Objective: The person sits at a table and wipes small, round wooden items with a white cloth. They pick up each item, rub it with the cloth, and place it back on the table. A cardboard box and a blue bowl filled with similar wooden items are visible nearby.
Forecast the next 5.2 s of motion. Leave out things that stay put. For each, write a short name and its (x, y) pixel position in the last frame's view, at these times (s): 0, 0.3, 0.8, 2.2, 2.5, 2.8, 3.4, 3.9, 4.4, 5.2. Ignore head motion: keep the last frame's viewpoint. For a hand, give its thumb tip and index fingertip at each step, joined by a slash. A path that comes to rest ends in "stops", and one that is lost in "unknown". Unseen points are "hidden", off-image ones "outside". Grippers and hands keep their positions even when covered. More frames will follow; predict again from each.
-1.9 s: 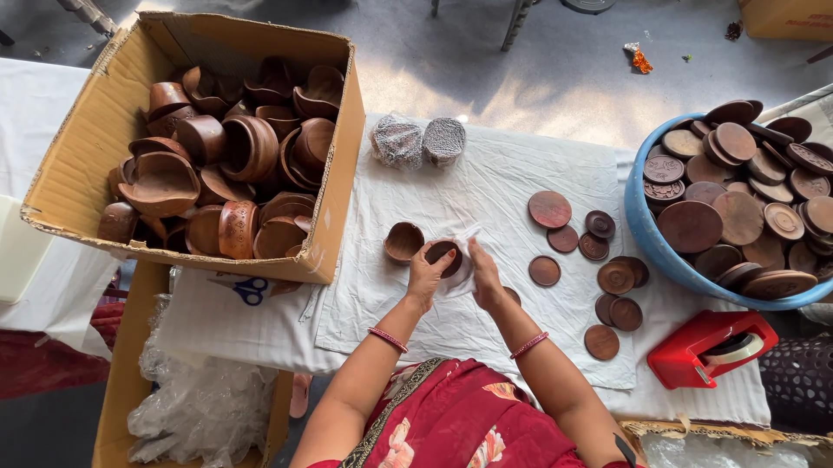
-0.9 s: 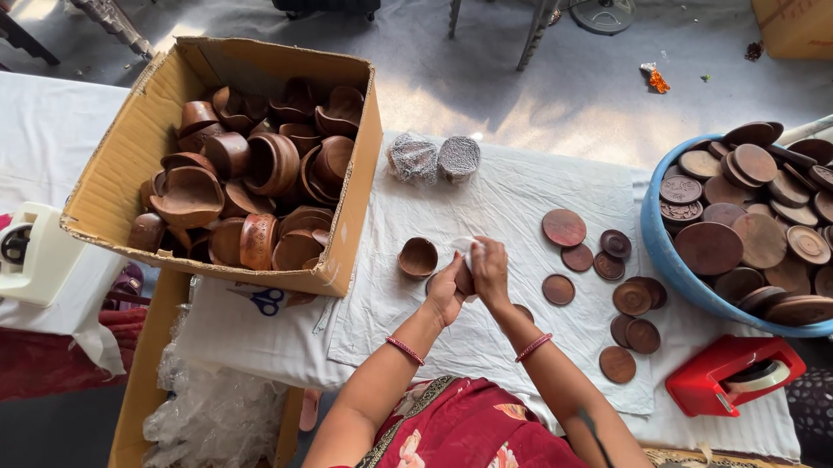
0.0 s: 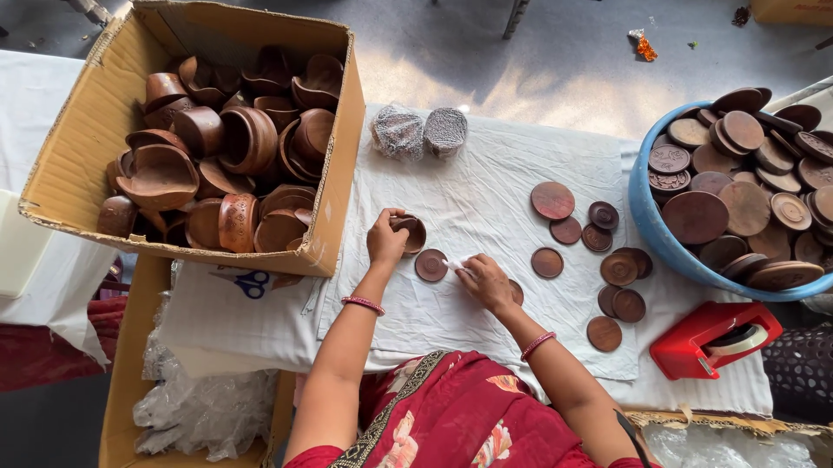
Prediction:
white wiping cloth: (458, 265) (462, 266) (479, 255) (422, 254) (424, 265) (462, 230) (446, 218) (450, 263) (456, 276) (443, 268)
dark wooden coaster: (431, 265) (431, 265) (449, 268) hidden hidden (464, 264) (447, 246) (443, 261) (443, 263) (438, 256)
left hand: (405, 228)/(403, 213) (412, 224)/(406, 209) (463, 274)/(457, 248) (422, 230)/(439, 231) (429, 248)/(455, 241) (442, 240)/(466, 238) (419, 225)/(459, 222) (446, 230)/(441, 258) (446, 236)/(436, 250) (433, 236)/(428, 249)
right hand: (457, 272)/(462, 265) (462, 272)/(467, 264) (478, 247)/(479, 244) (434, 283)/(432, 261) (431, 269)/(436, 259) (481, 219)/(476, 224) (456, 235)/(461, 213) (444, 245)/(445, 233) (454, 244)/(445, 249) (450, 244)/(440, 246)

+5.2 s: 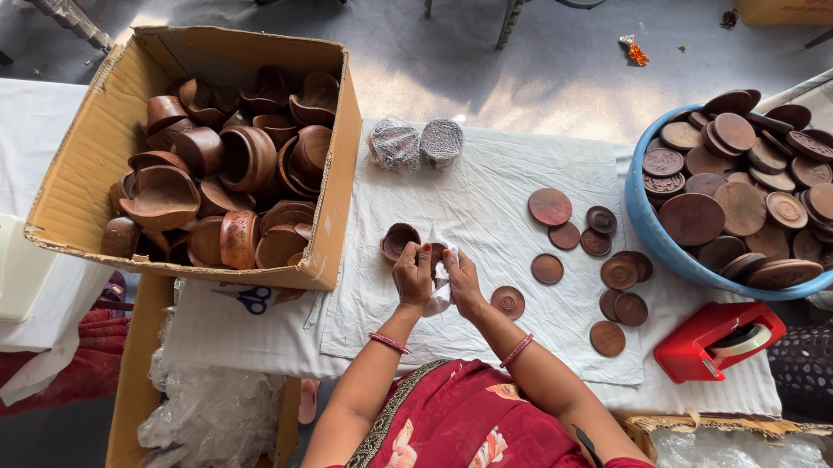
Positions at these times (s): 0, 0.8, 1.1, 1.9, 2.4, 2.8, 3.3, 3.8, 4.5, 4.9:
white wiping cloth: (440, 276) (540, 255) (487, 256) (571, 240) (597, 252) (459, 286) (522, 262) (450, 275) (440, 264) (437, 248)
dark wooden coaster: (435, 264) (406, 241) stops
brown rimmed wooden coaster: (547, 269) hidden hidden (486, 332) (559, 307) stops
light brown ringed wooden coaster: (618, 272) (618, 272) (618, 272) (618, 272) (514, 266) (445, 262) (443, 265) (440, 271) hidden hidden
left hand: (428, 244)/(424, 257) (413, 246)/(402, 235) (452, 255)/(469, 260) (425, 248)/(450, 250) (461, 263)/(472, 265) (445, 261)/(456, 261) (428, 252)/(449, 248) (449, 267)/(450, 255) (417, 251)/(449, 248) (417, 252)/(451, 254)
right hand: (446, 251)/(436, 254) (529, 277)/(545, 255) (483, 274)/(500, 249) (582, 244)/(589, 234) (600, 255)/(612, 243) (482, 306)/(470, 304) (541, 275)/(526, 259) (455, 296)/(460, 276) (445, 282)/(442, 261) (443, 277)/(437, 263)

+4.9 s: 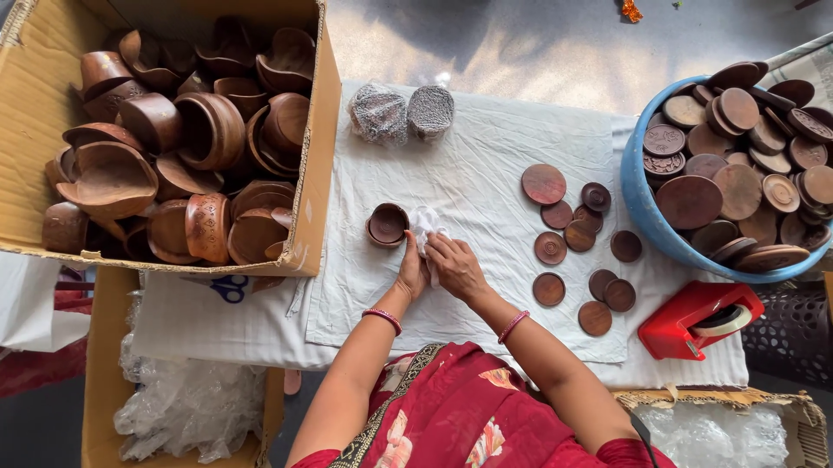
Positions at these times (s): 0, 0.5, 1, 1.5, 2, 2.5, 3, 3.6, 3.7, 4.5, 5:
white wiping cloth: (427, 229) (437, 230) (429, 231) (445, 239) (457, 239) (452, 232) (435, 227) (440, 226) (449, 228) (432, 251) (427, 241)
left hand: (405, 231)/(440, 232) (421, 235)/(435, 230) (417, 230)/(438, 231) (423, 234)/(437, 227) (427, 238)/(438, 228) (428, 238)/(439, 227) (419, 230)/(439, 231) (427, 229)/(453, 228) (427, 232)/(443, 230) (415, 231)/(427, 229) (403, 227)/(430, 229)
right hand: (434, 260)/(427, 244) (442, 253)/(436, 236) (436, 258)/(431, 249) (447, 276)/(437, 260) (459, 273)/(454, 261) (458, 260)/(453, 249) (441, 254)/(434, 243) (451, 249)/(444, 235) (459, 245)/(453, 229) (445, 269)/(433, 253) (430, 263)/(417, 247)

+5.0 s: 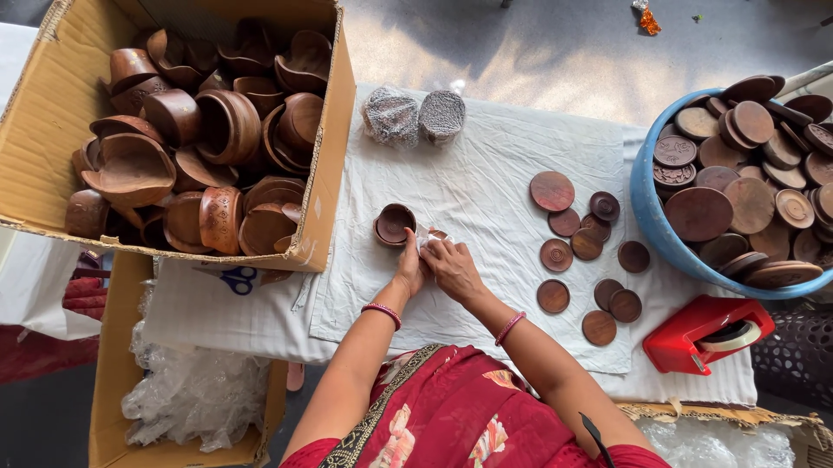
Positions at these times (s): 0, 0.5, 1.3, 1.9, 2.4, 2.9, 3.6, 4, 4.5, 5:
white wiping cloth: (431, 242) (443, 267) (444, 240) (439, 248) (454, 256) (435, 241) (427, 243) (452, 256) (442, 261) (439, 257)
left hand: (409, 229)/(436, 232) (430, 241)/(436, 229) (427, 237)/(437, 227) (407, 228)/(439, 229) (427, 237)/(437, 228) (421, 236)/(434, 228) (412, 230)/(432, 230) (422, 233)/(438, 228) stops
right hand: (434, 264)/(422, 247) (446, 272)/(443, 268) (448, 251)/(440, 236) (432, 268)/(421, 250) (458, 274)/(450, 255) (436, 248)/(433, 239) (430, 255)/(423, 239) (461, 264)/(448, 246) (452, 275)/(436, 260) (438, 284)/(428, 270)

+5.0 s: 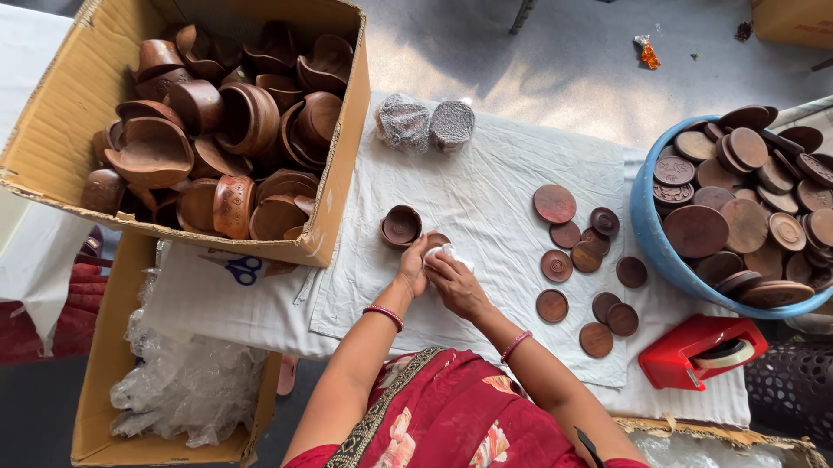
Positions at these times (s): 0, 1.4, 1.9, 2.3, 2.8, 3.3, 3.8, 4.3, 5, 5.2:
white wiping cloth: (440, 256) (455, 268) (457, 268) (459, 267) (459, 271) (456, 272) (457, 279) (456, 235) (454, 240) (451, 242)
left hand: (422, 233)/(437, 230) (439, 253)/(437, 253) (437, 255)/(438, 254) (440, 261)/(437, 254) (440, 261)/(438, 253) (446, 256)/(442, 247) (443, 244)/(432, 240) (429, 231)/(445, 232) stops
right hand: (438, 283)/(428, 269) (452, 258)/(449, 243) (456, 256)/(453, 244) (459, 251)/(455, 242) (458, 254)/(455, 243) (460, 253)/(456, 243) (457, 259)/(459, 252) (460, 257)/(451, 242) (454, 261)/(449, 242) (449, 263)/(443, 246)

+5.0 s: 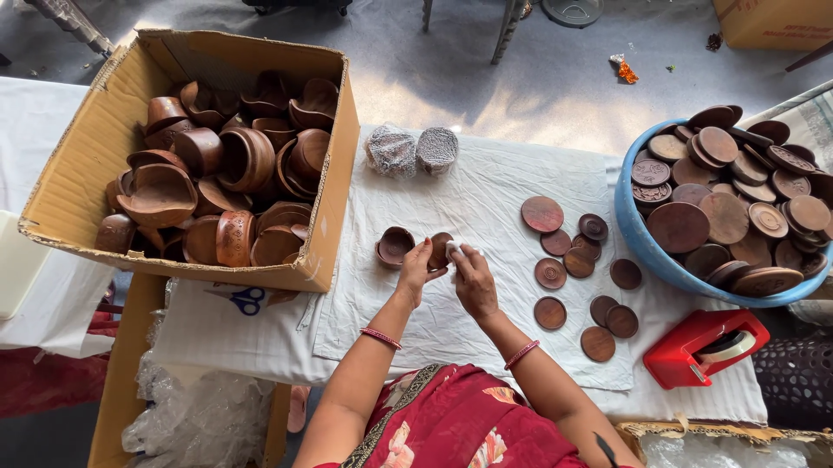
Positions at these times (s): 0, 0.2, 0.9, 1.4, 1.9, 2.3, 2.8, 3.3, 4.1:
white wiping cloth: (453, 251) (450, 253) (428, 252) (446, 284) (450, 243) (461, 243) (476, 267) (549, 272) (460, 277)
reddish ringed wooden coaster: (549, 273) (549, 273) (549, 273) (549, 273) (549, 273) (549, 273) (549, 273) (511, 273) (447, 272)
light brown ringed wooden coaster: (440, 251) (439, 251) hidden hidden (438, 258) (438, 264) hidden hidden (398, 247)
left hand: (427, 238)/(443, 242) (426, 238)/(442, 243) (415, 236)/(442, 232) (437, 242)/(458, 245) (415, 238)/(452, 231) (425, 240)/(459, 238) (429, 248)/(408, 221) (429, 253)/(415, 222) (452, 265)/(448, 254)
right hand: (454, 271)/(448, 253) (450, 274)/(442, 257) (432, 283)/(427, 269) (444, 278)/(441, 264) (440, 263)/(440, 242) (440, 263)/(438, 245) (474, 276)/(469, 266) (541, 269)/(562, 264) (456, 292)/(463, 269)

